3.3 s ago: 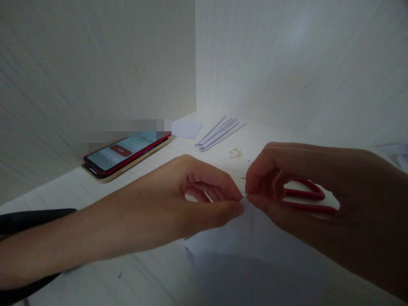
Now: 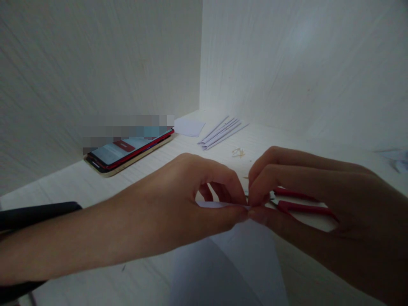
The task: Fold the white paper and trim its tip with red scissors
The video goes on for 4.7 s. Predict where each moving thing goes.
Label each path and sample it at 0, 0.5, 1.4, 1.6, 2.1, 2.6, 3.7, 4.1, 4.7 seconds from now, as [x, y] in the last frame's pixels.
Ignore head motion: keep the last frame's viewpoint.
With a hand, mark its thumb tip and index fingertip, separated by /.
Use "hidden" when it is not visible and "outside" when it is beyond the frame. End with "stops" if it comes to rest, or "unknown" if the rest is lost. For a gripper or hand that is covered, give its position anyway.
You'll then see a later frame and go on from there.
white paper sheet: [229, 263] [224, 265] [224, 263] [224, 265] [228, 256] [224, 272] [213, 263] [210, 265] [210, 266]
left hand: [244, 210]/[239, 223] [251, 213]/[245, 222] [242, 213]/[238, 220] [246, 215]/[237, 224] [247, 212]/[245, 219] [253, 234]/[249, 242] [241, 219]/[245, 224] [247, 218]/[246, 222] [247, 213]/[242, 219]
right hand: [249, 212]/[253, 218] [251, 204]/[257, 218] [255, 196]/[265, 218] [242, 204]/[246, 199] [269, 195]/[262, 203] unknown

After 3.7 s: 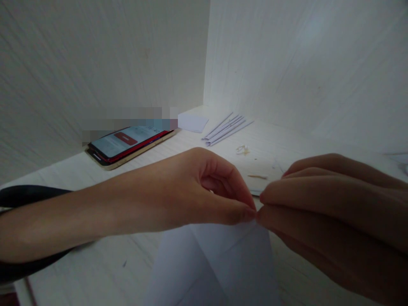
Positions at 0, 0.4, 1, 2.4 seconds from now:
left hand: [250, 218]/[253, 224] [256, 217]/[254, 221] [256, 212]/[251, 218] [257, 212]/[257, 220]
right hand: [276, 237]/[266, 231] [268, 232]/[266, 221] [253, 212]/[244, 202] [265, 206]/[262, 213]

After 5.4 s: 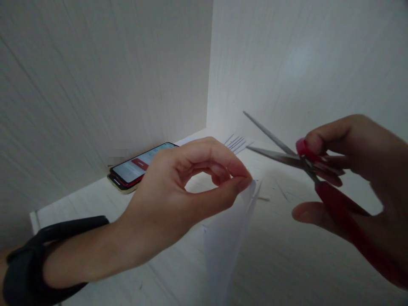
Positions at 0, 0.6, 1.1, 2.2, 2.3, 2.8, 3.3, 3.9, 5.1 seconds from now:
white paper sheet: [228, 238] [228, 240] [229, 238] [239, 257] [241, 260] [244, 261] [240, 260] [244, 263] [240, 262]
red-handled scissors: [319, 181] [293, 199] [291, 197] [303, 188] [302, 185] [306, 186] [305, 186] [301, 188] [302, 184]
left hand: [249, 179]/[250, 185] [246, 185]/[260, 181] [249, 183]/[262, 179] [260, 175]/[265, 183] [263, 180]/[269, 184] [264, 185]/[266, 196] [258, 194]/[265, 196] [258, 195]/[255, 197] [253, 200]/[257, 200]
right hand: [280, 184]/[307, 159] [258, 181]/[279, 167] [265, 210]/[296, 179] [263, 176]/[275, 165] [262, 187]/[278, 169] [259, 196]/[273, 172] [263, 199]/[283, 171] [261, 203]/[278, 171] [256, 205]/[279, 177]

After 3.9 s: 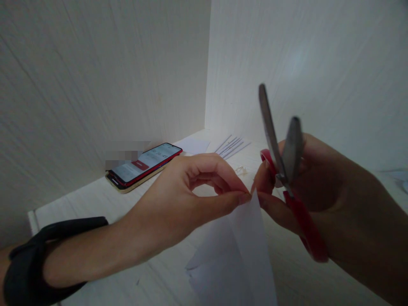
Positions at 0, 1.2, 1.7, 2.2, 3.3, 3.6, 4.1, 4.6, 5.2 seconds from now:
white paper sheet: [236, 257] [232, 255] [225, 256] [230, 255] [230, 245] [231, 233] [234, 234] [239, 238] [236, 240]
red-handled scissors: [288, 189] [287, 185] [289, 183] [291, 181] [286, 178] [289, 176] [276, 187] [279, 192] [279, 192]
left hand: [250, 196]/[247, 197] [245, 200]/[249, 200] [243, 200]/[247, 202] [247, 199]/[246, 198] [244, 190]/[244, 193] [241, 175]/[241, 182] [236, 173]/[239, 177] [239, 178]/[245, 180] [241, 177]/[247, 180]

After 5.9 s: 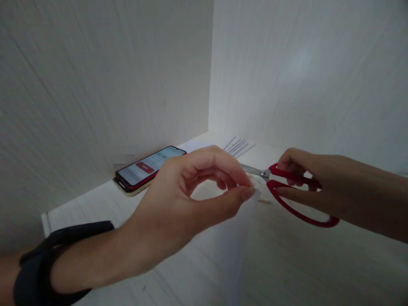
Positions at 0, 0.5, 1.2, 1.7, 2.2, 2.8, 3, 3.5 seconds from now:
white paper sheet: [233, 245] [245, 254] [234, 239] [249, 264] [249, 272] [264, 278] [263, 281] [253, 284]
red-handled scissors: [277, 180] [276, 199] [280, 207] stops
left hand: [255, 188]/[251, 192] [260, 199]/[260, 205] [249, 189]/[245, 194] [250, 205]/[249, 195] [250, 211]/[251, 190] [262, 225]/[262, 201] [263, 231]/[262, 207] [255, 237]/[259, 237]
right hand: [276, 183]/[283, 177] [276, 200]/[286, 203] [267, 175]/[262, 181] [249, 188]/[245, 183] [257, 211]/[257, 208] [263, 209]/[264, 216] [260, 217]/[264, 225] [260, 223]/[268, 232]

